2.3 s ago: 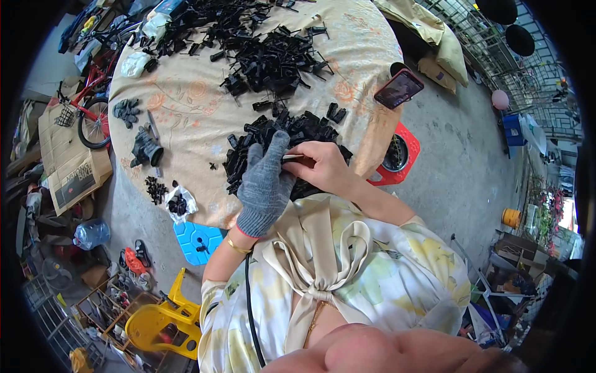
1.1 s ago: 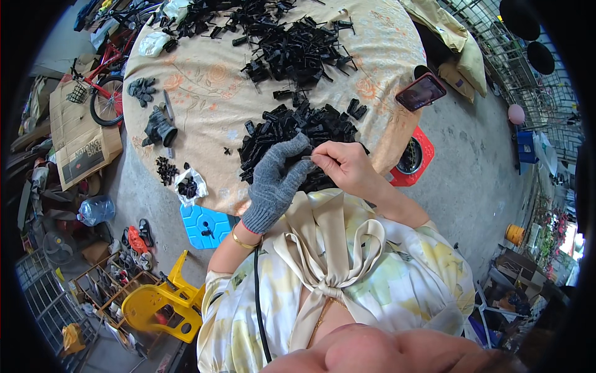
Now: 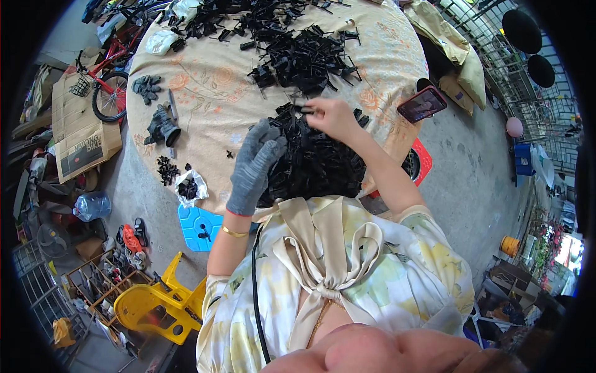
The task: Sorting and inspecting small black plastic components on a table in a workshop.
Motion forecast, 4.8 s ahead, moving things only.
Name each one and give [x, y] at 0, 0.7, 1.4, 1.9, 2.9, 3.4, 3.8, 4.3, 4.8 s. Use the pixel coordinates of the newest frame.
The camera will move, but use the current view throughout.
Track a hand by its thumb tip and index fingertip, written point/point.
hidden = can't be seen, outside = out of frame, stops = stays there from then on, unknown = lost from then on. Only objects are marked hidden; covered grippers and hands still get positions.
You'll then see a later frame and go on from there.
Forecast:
small metal trimming blade: hidden [313, 159] [309, 157] [330, 155] [314, 160] [308, 163] [296, 138] [283, 114] [293, 142]
black plastic component with stem: [304, 110] [301, 155] [301, 155] hidden hidden hidden hidden hidden hidden
black plastic component with stem: hidden hidden hidden hidden hidden hidden hidden [273, 111] [279, 143]
left hand: [272, 144]/[269, 126] [310, 170]/[305, 143] [306, 169]/[301, 143] [309, 185]/[309, 150] [311, 167]/[305, 155] [306, 170]/[304, 153] [304, 175]/[306, 154] [287, 151]/[259, 117] [295, 152]/[285, 129]
right hand: [309, 120]/[309, 109] [321, 159]/[315, 156] [312, 161]/[310, 163] [328, 161]/[326, 155] [323, 161]/[320, 160] [312, 163]/[309, 166] [296, 108]/[291, 102] [286, 118]/[287, 113] [300, 141]/[293, 143]

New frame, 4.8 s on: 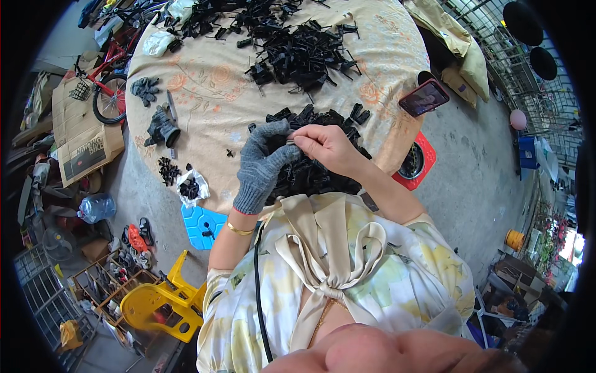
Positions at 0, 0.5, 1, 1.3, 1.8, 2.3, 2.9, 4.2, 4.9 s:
small metal trimming blade: [291, 141] [291, 155] [301, 147] [317, 144] [320, 150] [309, 158] hidden [307, 145] [321, 153]
black plastic component with stem: [277, 143] [281, 154] [290, 148] hidden hidden hidden hidden hidden hidden
left hand: [293, 151]/[283, 128] [297, 162]/[287, 137] [299, 160]/[290, 131] [307, 168]/[298, 130] [308, 168]/[306, 159] [308, 168]/[302, 148] [306, 162]/[305, 140] [308, 154]/[300, 133] [287, 142]/[289, 119]
right hand: [297, 140]/[291, 142] [296, 155]/[293, 158] [301, 155]/[299, 150] [311, 155]/[313, 144] [318, 157]/[313, 152] [315, 160]/[314, 160] [324, 95]/[320, 83] [313, 146]/[313, 147] [319, 156]/[321, 151]

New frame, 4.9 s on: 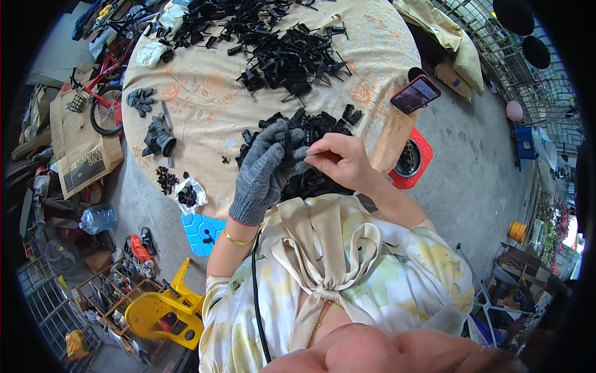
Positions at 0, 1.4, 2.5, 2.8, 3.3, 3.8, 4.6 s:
small metal trimming blade: [311, 155] [304, 154] [302, 130] [303, 148] [298, 150] [297, 154] [312, 149]
black plastic component with stem: hidden hidden [292, 130] [289, 145] [287, 149] [291, 157] hidden
left hand: [277, 146]/[278, 124] [303, 160]/[298, 142] [304, 155]/[291, 114] [303, 168]/[295, 128] [306, 160]/[289, 133] [299, 160]/[294, 143] [299, 156]/[286, 130]
right hand: [309, 158]/[312, 153] [305, 155]/[301, 157] [294, 142]/[299, 138] [300, 153]/[304, 150] [305, 150]/[305, 150] [300, 153]/[301, 159] [310, 156]/[309, 152]

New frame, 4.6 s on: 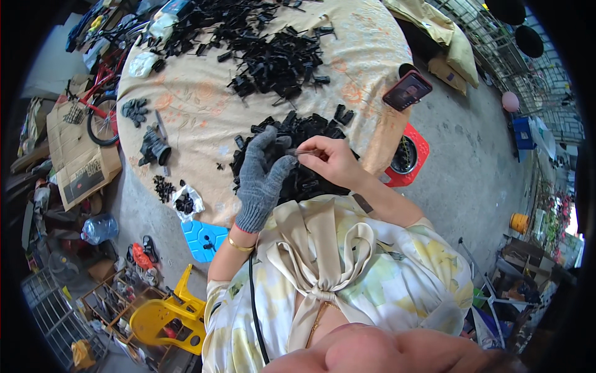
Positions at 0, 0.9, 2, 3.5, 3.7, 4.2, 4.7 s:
small metal trimming blade: [302, 152] [304, 156] [295, 158] hidden hidden [288, 155] [289, 161]
black plastic component with stem: [321, 79] [321, 79] [321, 79] hidden [273, 155] [278, 154] hidden
left hand: [290, 160]/[275, 135] [303, 179]/[294, 143] [294, 167]/[294, 146] [279, 178]/[293, 148] [281, 165]/[280, 138] [291, 160]/[282, 140] [286, 168]/[284, 153]
right hand: [300, 159]/[299, 155] [293, 167]/[300, 162] [299, 159]/[295, 163] [298, 175]/[285, 165] [301, 166]/[292, 154] [296, 155]/[295, 159] [291, 165]/[288, 166]

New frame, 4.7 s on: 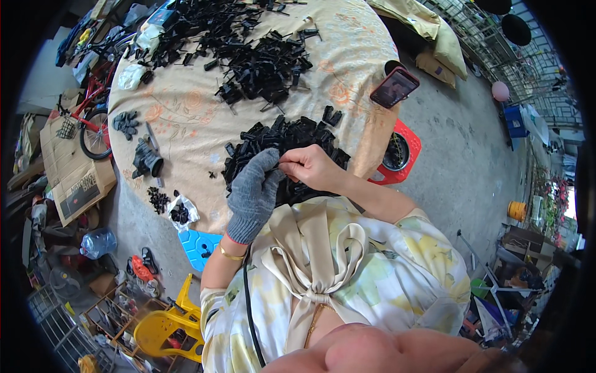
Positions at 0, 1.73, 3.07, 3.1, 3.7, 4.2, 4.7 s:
small metal trimming blade: [280, 165] [287, 163] [273, 159] [273, 160] [283, 151] [282, 156] [290, 168]
left hand: [277, 172]/[274, 157] [285, 171]/[280, 155] [261, 165]/[261, 124] [261, 169]/[262, 124] [278, 160]/[263, 135] [279, 164]/[273, 150] [255, 156]/[256, 135]
right hand: [282, 169]/[279, 170] [287, 164]/[285, 172] [269, 167]/[270, 160] [269, 169]/[271, 161] [289, 150]/[286, 152] [285, 157]/[284, 162] [290, 172]/[291, 164]

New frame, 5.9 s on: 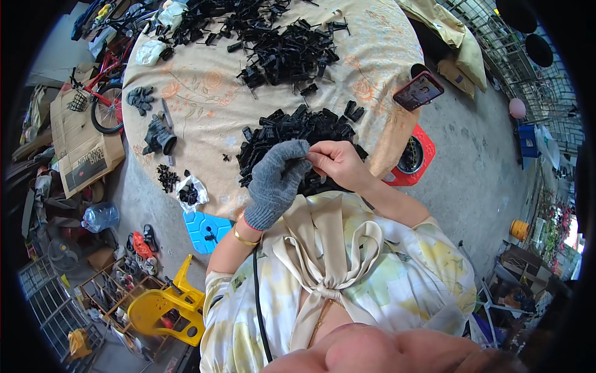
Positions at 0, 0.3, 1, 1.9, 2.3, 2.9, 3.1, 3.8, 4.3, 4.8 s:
small metal trimming blade: [307, 155] hidden hidden [293, 149] [295, 148] [319, 141] [321, 153] [308, 149] [302, 154] hidden
black plastic component with stem: [308, 90] [308, 90] [277, 143] [282, 148] hidden hidden hidden hidden hidden hidden
black plastic component: hidden hidden hidden hidden hidden hidden [309, 163] [299, 145] hidden hidden
left hand: [306, 164]/[302, 146] [292, 162]/[285, 133] [269, 152]/[278, 125] [297, 155]/[289, 131] [294, 158]/[289, 141] [299, 166]/[291, 134] [299, 185]/[302, 160] [305, 158]/[296, 135] [298, 160]/[293, 145] [284, 156]/[286, 141]
right hand: [308, 156]/[305, 163] [307, 122]/[307, 112] [292, 143]/[275, 131] [301, 149]/[294, 148] [298, 152]/[292, 152] [310, 153]/[311, 143] [315, 163]/[311, 154] [316, 148]/[313, 150] [304, 152]/[303, 161] [327, 84]/[329, 83]

